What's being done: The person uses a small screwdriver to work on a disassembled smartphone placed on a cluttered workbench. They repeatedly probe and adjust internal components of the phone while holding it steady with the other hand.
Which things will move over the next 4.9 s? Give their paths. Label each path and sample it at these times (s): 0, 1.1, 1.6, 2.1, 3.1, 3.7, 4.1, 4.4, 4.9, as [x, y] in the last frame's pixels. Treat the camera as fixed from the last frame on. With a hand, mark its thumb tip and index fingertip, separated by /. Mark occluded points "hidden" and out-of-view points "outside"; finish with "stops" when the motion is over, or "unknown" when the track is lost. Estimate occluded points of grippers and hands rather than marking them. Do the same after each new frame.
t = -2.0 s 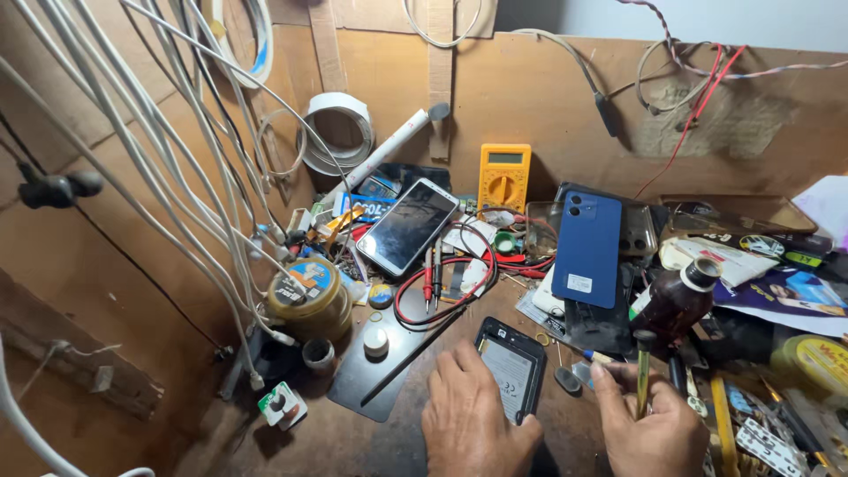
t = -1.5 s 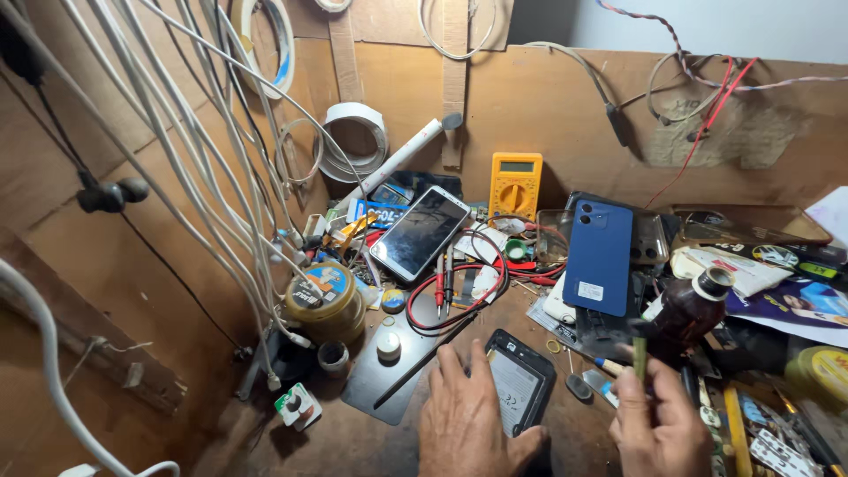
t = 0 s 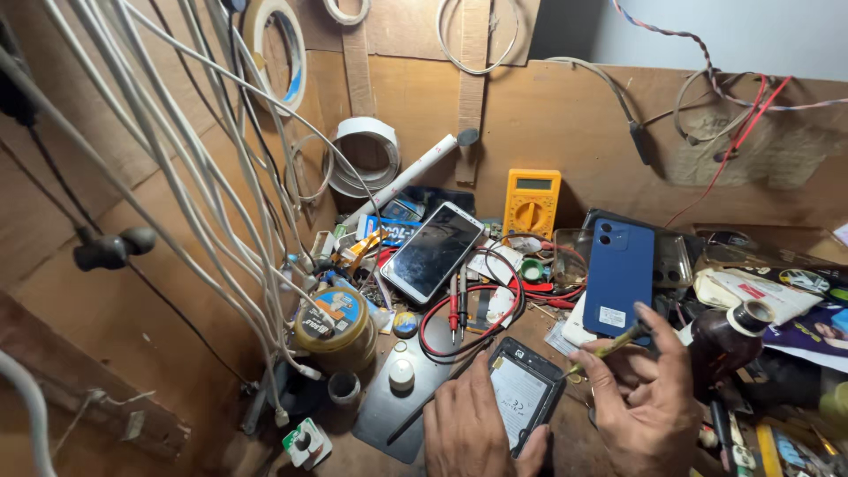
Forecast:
small yellow-green screwdriver: [606, 350] [589, 351] [588, 353] [588, 347] [586, 348] [582, 346] [584, 347] [595, 350] [616, 347]
right hand: [590, 356]/[645, 306] [575, 365]/[606, 314] [587, 357]/[606, 315] [585, 350]/[598, 303] [581, 343]/[597, 300] [575, 349]/[591, 299] [580, 345]/[595, 297] [604, 348]/[617, 300] [631, 337]/[656, 290]

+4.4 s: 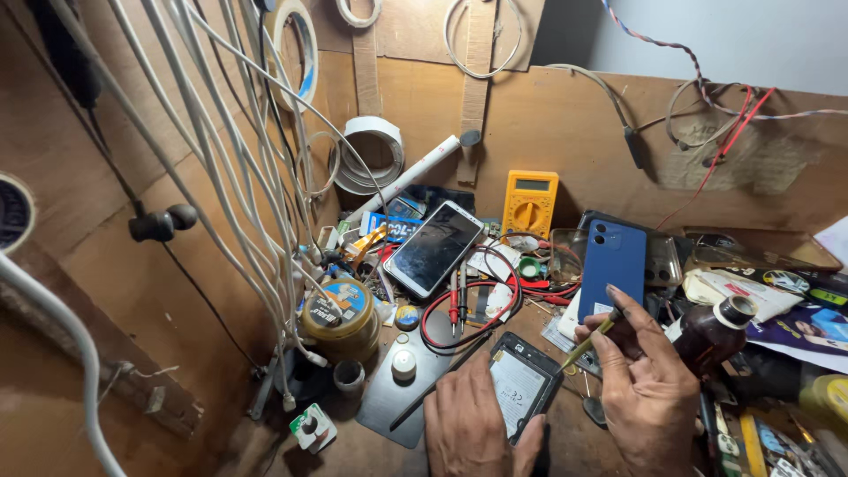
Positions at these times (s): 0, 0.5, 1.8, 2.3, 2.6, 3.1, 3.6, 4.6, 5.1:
small yellow-green screwdriver: [588, 342] [608, 338] [680, 368] [659, 357] [607, 340] [601, 345] [585, 344] [582, 340] [583, 336]
black smartphone with back cover removed: [510, 395] [512, 397] [487, 410] [505, 397] stops
left hand: [538, 426]/[481, 346] [538, 426]/[482, 348] [590, 404]/[597, 400] [533, 414]/[499, 353] [527, 440]/[477, 358] stops
right hand: [597, 340]/[609, 295] [623, 330]/[646, 286] [695, 362]/[727, 327] [671, 351]/[702, 322] [611, 334]/[639, 302] [607, 339]/[633, 306] [584, 341]/[610, 310] [589, 330]/[601, 296] [582, 325]/[596, 290]

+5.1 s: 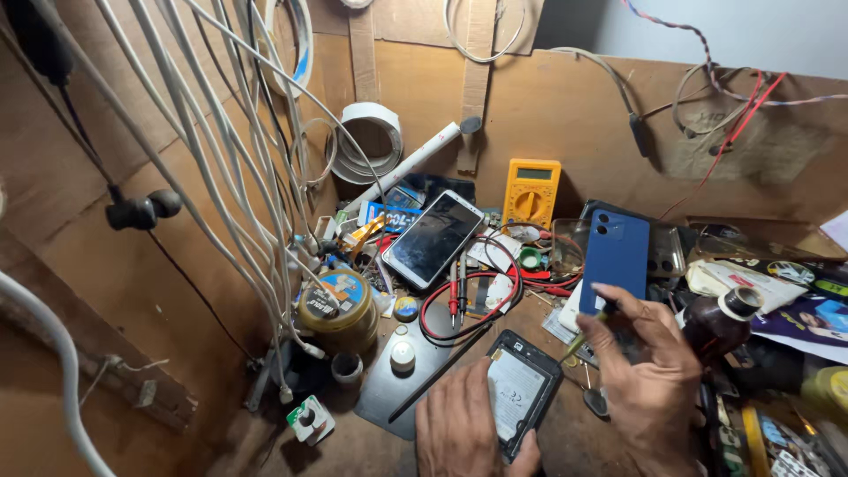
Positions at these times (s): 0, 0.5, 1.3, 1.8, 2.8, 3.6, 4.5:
small yellow-green screwdriver: [587, 333] [583, 329] [584, 335] [632, 343] [619, 334] [637, 346] [617, 354]
black smartphone with back cover removed: [510, 394] [509, 395] [509, 396] [513, 398] [483, 382] hidden [513, 411]
left hand: [527, 436]/[479, 358] [528, 437]/[479, 359] [529, 440]/[482, 363] [535, 422]/[500, 357] [553, 362]/[558, 337] [542, 340]/[551, 319] [543, 449]/[491, 370]
right hand: [586, 322]/[601, 286] [592, 320]/[598, 281] [586, 322]/[605, 280] [648, 336]/[673, 295] [632, 328]/[661, 294] [641, 338]/[677, 307] [622, 351]/[652, 315]

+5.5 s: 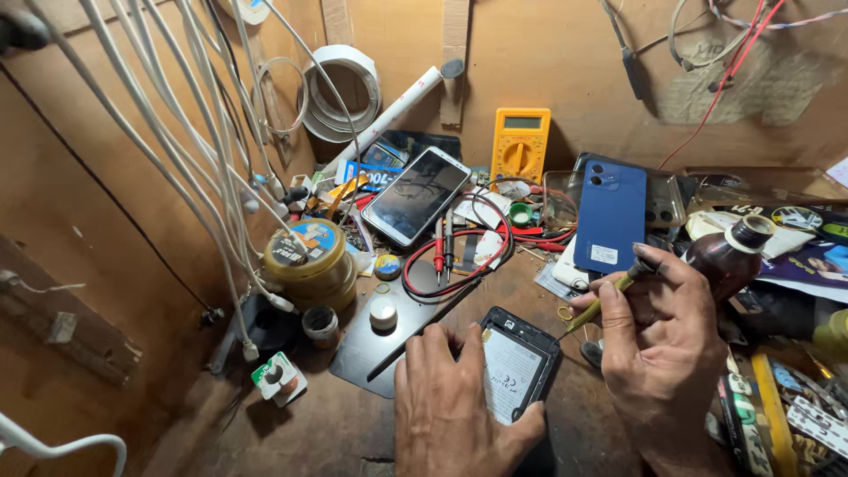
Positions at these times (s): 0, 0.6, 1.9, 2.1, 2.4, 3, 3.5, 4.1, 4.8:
small yellow-green screwdriver: [604, 299] [584, 300] [578, 282] [601, 273] [589, 296] [562, 307] [547, 307] [619, 322] [590, 271]
left hand: [537, 416]/[468, 318] [531, 413]/[468, 329] [535, 398]/[470, 330] stops
right hand: [607, 287]/[639, 249] [583, 303]/[604, 249] [577, 273]/[592, 212] [606, 268]/[630, 209] [562, 308]/[576, 299] [554, 332]/[557, 305] [552, 324]/[561, 310] [602, 350]/[612, 331] [582, 269]/[572, 248]

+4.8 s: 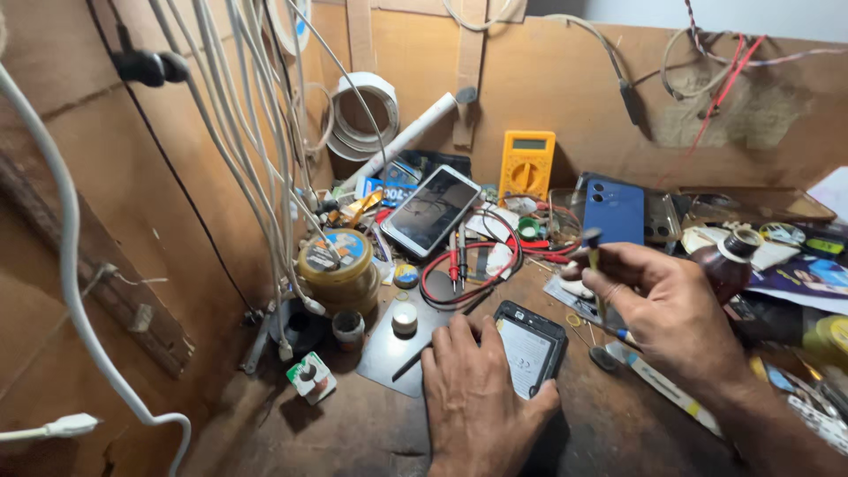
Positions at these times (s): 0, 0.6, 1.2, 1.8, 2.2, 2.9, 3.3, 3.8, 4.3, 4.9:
small yellow-green screwdriver: [596, 278] [575, 275] [569, 277] [556, 263] [563, 264] [559, 268] [569, 270] stops
left hand: [550, 388]/[490, 325] [552, 382]/[488, 319] [553, 379]/[490, 322] [554, 370]/[495, 305] [544, 409]/[471, 312] [546, 404]/[474, 312] [547, 403]/[482, 315] stops
right hand: [589, 276]/[579, 258] [568, 281]/[606, 234] [557, 280]/[590, 234] [543, 275]/[567, 215] [552, 280]/[578, 219] [540, 282]/[566, 222] [559, 275]/[580, 224] [544, 283]/[581, 225] [553, 287]/[584, 228] [551, 274]/[576, 221]

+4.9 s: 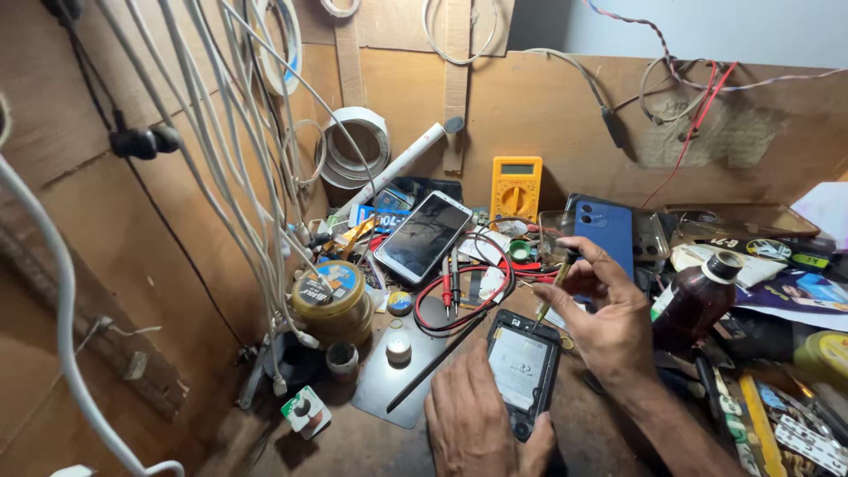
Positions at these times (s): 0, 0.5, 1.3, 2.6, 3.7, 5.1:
small yellow-green screwdriver: [555, 286] [549, 291] [551, 292] [571, 282] [561, 301] [631, 322]
right hand: [541, 292]/[562, 240] [550, 278]/[553, 237] [546, 279]/[556, 239] [570, 287]/[592, 230] [549, 315]/[562, 310] [600, 341]/[629, 346]

